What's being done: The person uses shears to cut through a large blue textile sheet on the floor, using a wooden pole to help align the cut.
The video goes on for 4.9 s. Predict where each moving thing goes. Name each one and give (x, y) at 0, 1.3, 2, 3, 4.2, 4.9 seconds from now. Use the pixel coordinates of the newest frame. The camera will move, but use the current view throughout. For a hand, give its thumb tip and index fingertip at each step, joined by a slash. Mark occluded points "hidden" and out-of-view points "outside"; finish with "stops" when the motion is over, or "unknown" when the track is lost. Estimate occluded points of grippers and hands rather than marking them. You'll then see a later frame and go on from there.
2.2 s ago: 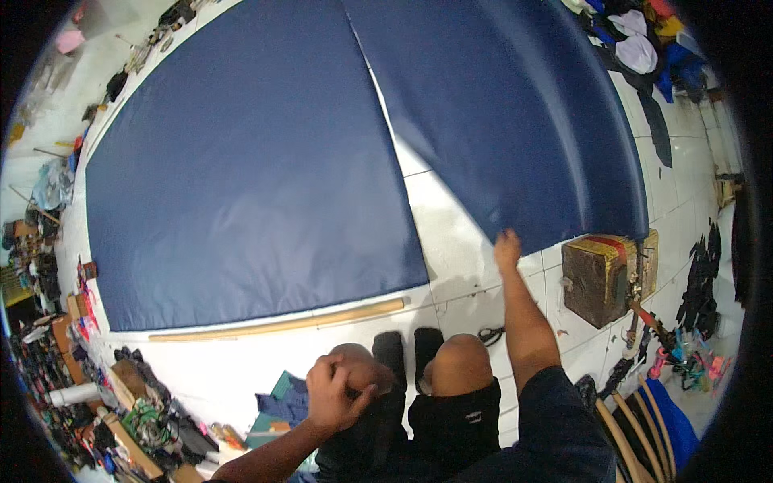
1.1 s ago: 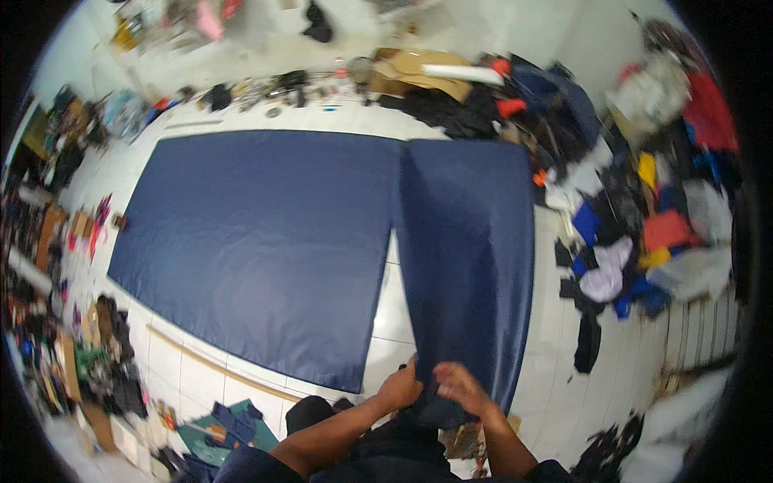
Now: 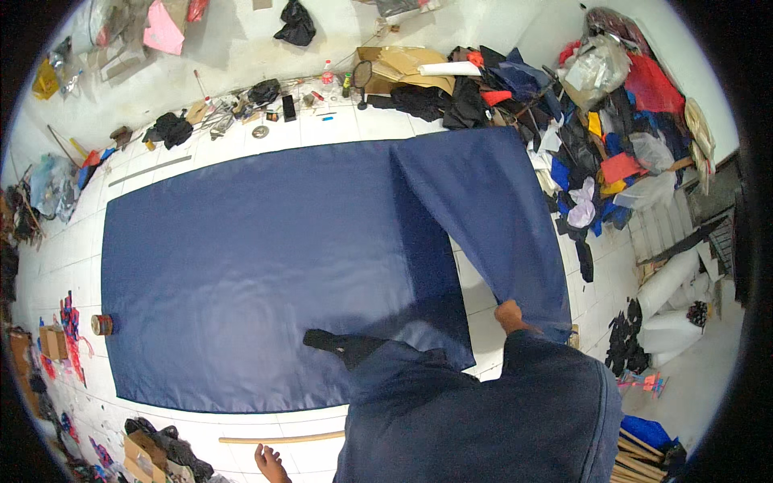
large navy blue textile sheet: (495, 211) (190, 227) (99, 262) (67, 274) (122, 317) (130, 306)
left hand: (264, 448)/(260, 445) (108, 446)/(110, 447) (33, 372)/(35, 374) (32, 261)/(33, 260) (101, 266)/(104, 267) (107, 265)/(107, 268)
right hand: (501, 305)/(507, 304) (182, 307)/(190, 307) (106, 331)/(111, 333) (60, 337)/(63, 337) (109, 364)/(113, 365) (93, 333)/(98, 337)

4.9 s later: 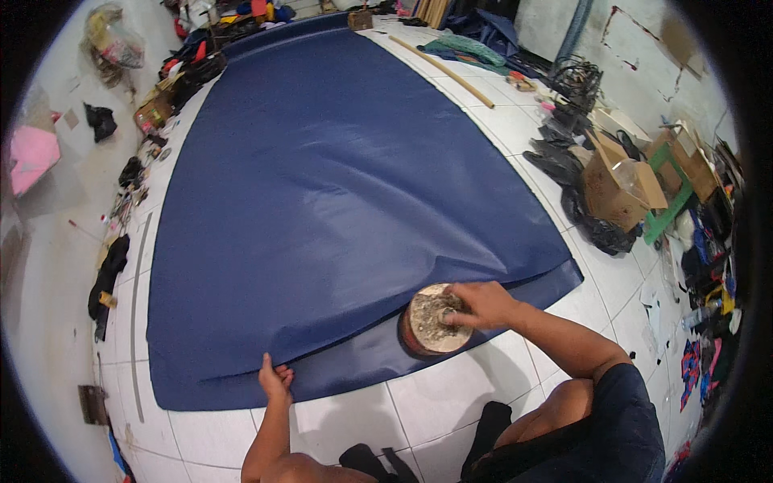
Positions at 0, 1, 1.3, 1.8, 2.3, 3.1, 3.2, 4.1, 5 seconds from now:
large navy blue textile sheet: (332, 193) (357, 239) (368, 233) (384, 223) (397, 225) (383, 237) (391, 249) (356, 279) (320, 272)
round concrete-filled can weight: (435, 321) (456, 409) stops
left hand: (268, 355)/(278, 365) (291, 370)/(282, 382) (286, 381)/(278, 395) (278, 392)/(277, 394) (274, 391)/(274, 398) (276, 391)/(271, 406) (282, 387)/(278, 403) (248, 389)/(256, 398) (183, 392)/(162, 389)
right hand: (454, 313)/(456, 295) (457, 422)/(453, 405) (459, 333)/(466, 330) (567, 271)/(574, 274) (573, 278)/(578, 280) (575, 277)/(577, 279) (582, 279)/(584, 282) (492, 338)/(489, 325) (507, 335)/(505, 319)

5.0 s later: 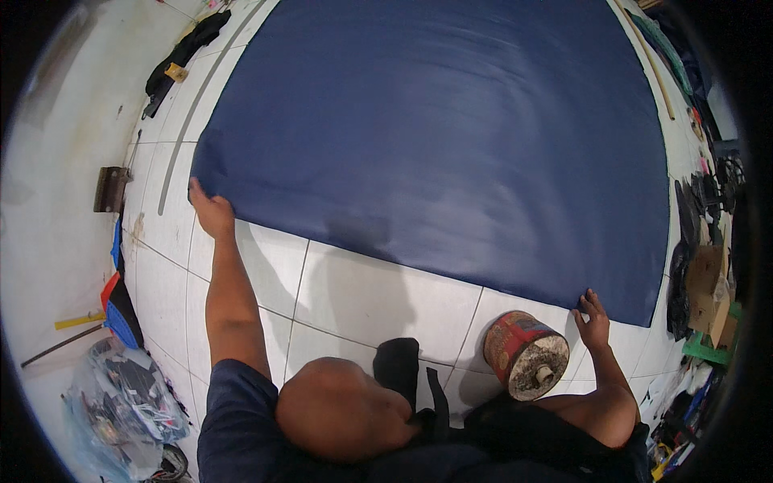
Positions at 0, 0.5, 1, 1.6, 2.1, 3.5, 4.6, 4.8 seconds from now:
large navy blue textile sheet: (441, 127) outside stops
round concrete-filled can weight: (528, 356) (528, 356) (528, 356) (517, 355) (562, 325) (567, 261) stops
left hand: (217, 194)/(191, 185) (228, 196)/(207, 194) (392, 263)/(401, 237) (382, 259)/(388, 234) (387, 258)/(393, 230) (626, 437)/(571, 418) unknown
right hand: (577, 313)/(584, 298) (574, 312)/(580, 298) (569, 303)/(575, 292) (509, 380)/(518, 355) (565, 330)/(582, 331) outside unknown

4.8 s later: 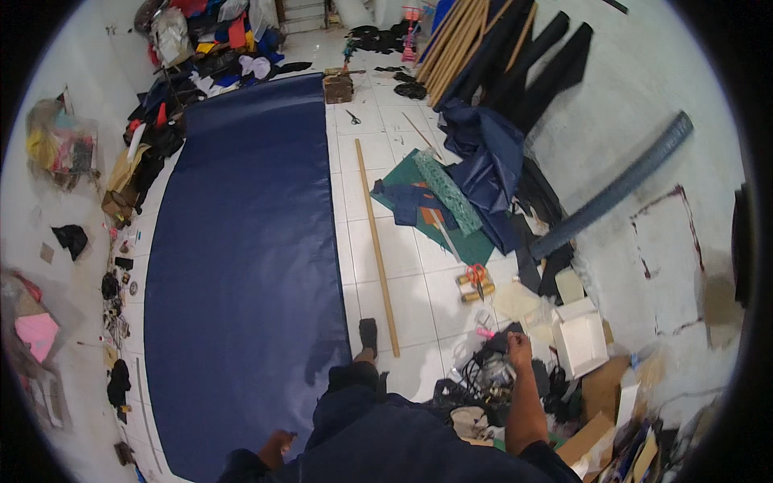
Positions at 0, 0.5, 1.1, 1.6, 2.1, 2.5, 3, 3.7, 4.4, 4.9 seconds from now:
long wooden pole: (377, 245) (377, 245) (377, 245) (377, 245) (377, 245) (377, 245) (380, 233) (329, 249) (327, 237) (271, 231)
left hand: (300, 433)/(292, 440) (315, 195)/(311, 200) (333, 226)/(332, 226) (305, 95)/(303, 102) (358, 82)/(360, 87) (403, 65)/(408, 70) (350, 122)/(348, 128) (338, 126)/(329, 132) (333, 181)/(332, 187) (321, 202)/(320, 213)
right hand: (510, 333)/(509, 337) (465, 334)/(467, 340) (429, 100)/(431, 104) (352, 89)/(358, 94) (356, 69)/(356, 72) (368, 52)/(373, 58) (359, 148)/(352, 154) (332, 162)/(324, 167) (327, 171)/(319, 176) (291, 184)/(283, 186)

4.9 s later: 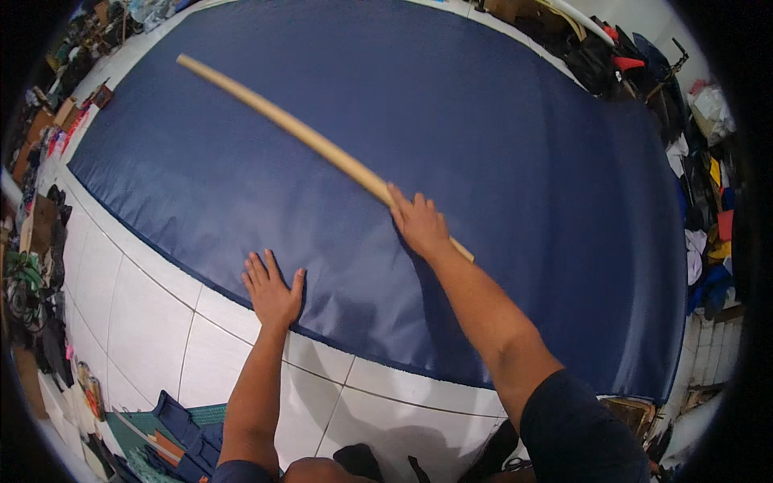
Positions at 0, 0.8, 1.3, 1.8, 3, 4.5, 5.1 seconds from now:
long wooden pole: (326, 150) (573, 233) (380, 171) (202, 288) (228, 342) stops
left hand: (300, 275)/(266, 254) (286, 275)/(257, 254) (298, 313)/(272, 290) (259, 346)/(270, 344) (264, 334)/(237, 312) (301, 299)/(295, 302) (366, 372)/(376, 342)
right hand: (396, 212)/(394, 187) (556, 337)/(568, 325) (447, 322)/(454, 295) (344, 383)/(327, 358) (530, 376)/(530, 361) (516, 380)/(521, 357) (502, 447)/(507, 445)

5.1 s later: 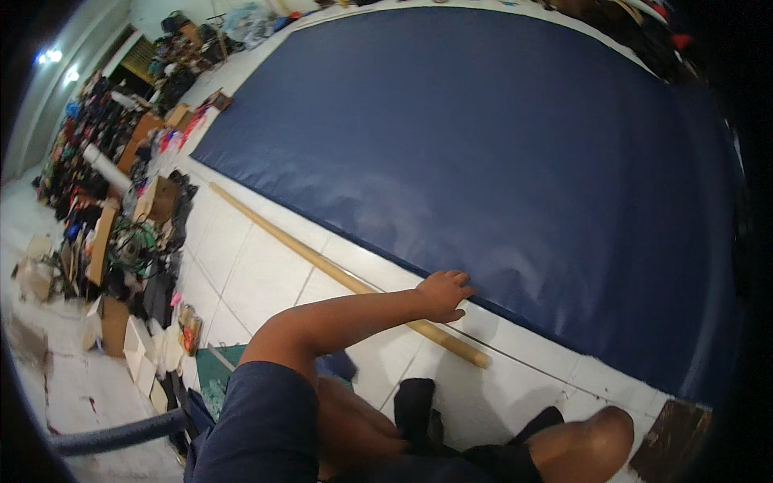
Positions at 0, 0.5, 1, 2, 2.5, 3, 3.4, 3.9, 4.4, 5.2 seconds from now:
black-handled shears: hidden (622, 435) (574, 403) (562, 381) (578, 348) (599, 300) (611, 259) (617, 224) (624, 184) (619, 170)
left hand: (459, 312)/(471, 287) (546, 359)/(561, 338) (556, 356)/(570, 340) unknown
right hand: (570, 426)/(575, 426) (562, 461)/(562, 457) (573, 435)/(562, 437) (549, 393)/(542, 404) (567, 362)/(561, 375) (590, 308)/(578, 329) (604, 263)/(594, 288) (608, 225)/(605, 249) (614, 179)/(612, 205) (612, 171)/(611, 192)

